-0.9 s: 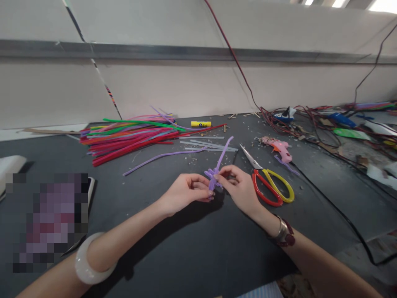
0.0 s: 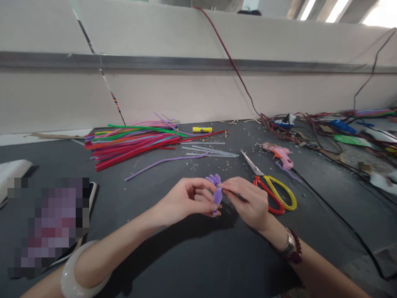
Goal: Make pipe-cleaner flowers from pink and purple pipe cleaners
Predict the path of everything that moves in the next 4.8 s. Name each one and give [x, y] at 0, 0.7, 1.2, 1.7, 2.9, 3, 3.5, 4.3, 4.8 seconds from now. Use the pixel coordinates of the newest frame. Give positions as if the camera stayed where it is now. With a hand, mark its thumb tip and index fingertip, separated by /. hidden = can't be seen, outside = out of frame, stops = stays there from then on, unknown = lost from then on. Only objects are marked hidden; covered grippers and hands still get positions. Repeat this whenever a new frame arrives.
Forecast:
left hand: [219, 210]/[221, 198] [217, 199]/[215, 191] [214, 194]/[210, 188] [211, 190]/[206, 185] [204, 192]/[206, 191] [204, 193]/[206, 191] [202, 191]/[204, 192] [201, 189]/[192, 199] [205, 183]/[208, 188]
right hand: [226, 192]/[218, 190] [219, 194]/[212, 191] [216, 194]/[211, 191] [215, 197]/[211, 192] [210, 198]/[209, 201] [210, 199]/[209, 201] [211, 197]/[210, 202] [211, 198]/[211, 202] [213, 192]/[212, 196]

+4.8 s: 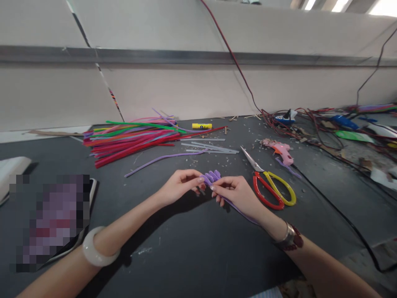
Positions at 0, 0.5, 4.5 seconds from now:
scissors with red and yellow handles: [262, 175] [262, 175] [238, 225]
left hand: [204, 179]/[207, 183] [203, 178]/[203, 182] [204, 201]/[202, 205]
right hand: [212, 188]/[211, 192] [211, 189]/[210, 192] [241, 243]/[254, 253]

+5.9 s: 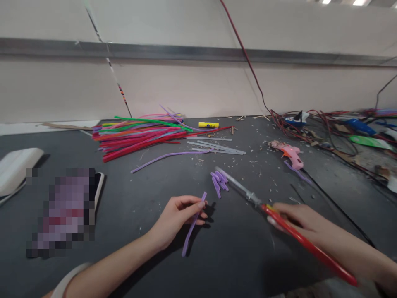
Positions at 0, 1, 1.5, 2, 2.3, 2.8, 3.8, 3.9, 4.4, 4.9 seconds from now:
short purple pipe-cleaner piece: [194, 223] [200, 210] [202, 212] stops
left hand: [205, 204]/[208, 206] [210, 203]/[212, 205] [209, 205]/[210, 202] [210, 204]/[209, 208] [210, 204]/[210, 208] [211, 207]/[207, 208] [212, 210]/[211, 217] [212, 210]/[210, 217] [213, 212]/[210, 219] [209, 206]/[214, 216]

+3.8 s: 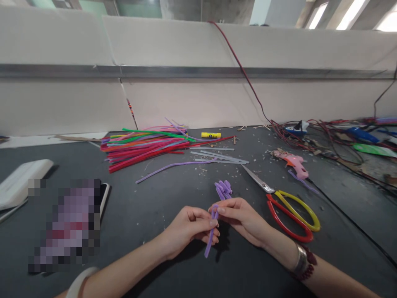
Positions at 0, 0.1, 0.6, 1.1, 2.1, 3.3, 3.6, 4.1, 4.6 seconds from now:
short purple pipe-cleaner piece: [212, 228] [212, 228] [212, 228] [211, 226] [218, 224] [217, 224] [217, 226] [218, 224] [215, 213]
left hand: [219, 222]/[217, 230] [219, 222]/[216, 230] [219, 224]/[216, 232] [215, 217]/[221, 229] [222, 227]/[225, 238] [221, 230]/[218, 244] [222, 229]/[226, 242] [220, 228]/[224, 235] [209, 218]/[213, 216]
right hand: [217, 211]/[212, 212] [219, 206]/[214, 210] [218, 213]/[210, 207] [219, 216]/[214, 208] [221, 207]/[220, 202] [220, 226]/[216, 221] [221, 227]/[219, 223] [221, 224]/[219, 220] [219, 213]/[220, 209]

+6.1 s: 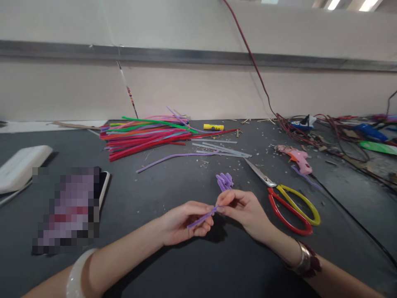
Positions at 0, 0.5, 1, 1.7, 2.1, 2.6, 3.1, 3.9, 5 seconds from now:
short purple pipe-cleaner piece: [205, 217] [216, 203] [215, 202] [207, 217] [215, 201] [209, 210] [217, 200] [211, 212] [220, 224]
left hand: [214, 207]/[215, 214] [217, 208]/[219, 208] [216, 208]/[217, 207] [215, 209]/[215, 216] [214, 205]/[217, 201] [217, 205]/[217, 214] [212, 208]/[219, 204] [217, 206]/[218, 212] [221, 209]/[221, 214]
right hand: [219, 209]/[224, 208] [220, 202]/[223, 201] [220, 202]/[222, 199] [220, 215]/[225, 210] [221, 203]/[222, 200] [220, 204]/[222, 201] [219, 201]/[220, 199] [221, 200]/[219, 199] [222, 209]/[221, 210]

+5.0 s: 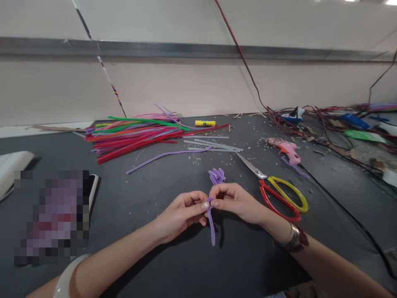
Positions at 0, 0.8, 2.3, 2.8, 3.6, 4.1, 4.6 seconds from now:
short purple pipe-cleaner piece: [211, 219] [211, 208] [216, 199] [218, 200] [211, 203] [205, 204] [209, 194]
left hand: [212, 204]/[212, 209] [205, 194]/[207, 193] [203, 192]/[204, 202] [207, 204]/[211, 197] [205, 195]/[205, 188] [208, 199]/[208, 192] [209, 200]/[214, 192]
right hand: [211, 204]/[212, 205] [212, 206]/[204, 203] [215, 199]/[212, 203] [214, 202]/[211, 205] [215, 203]/[206, 201] [211, 206]/[209, 207] [206, 200]/[210, 198]

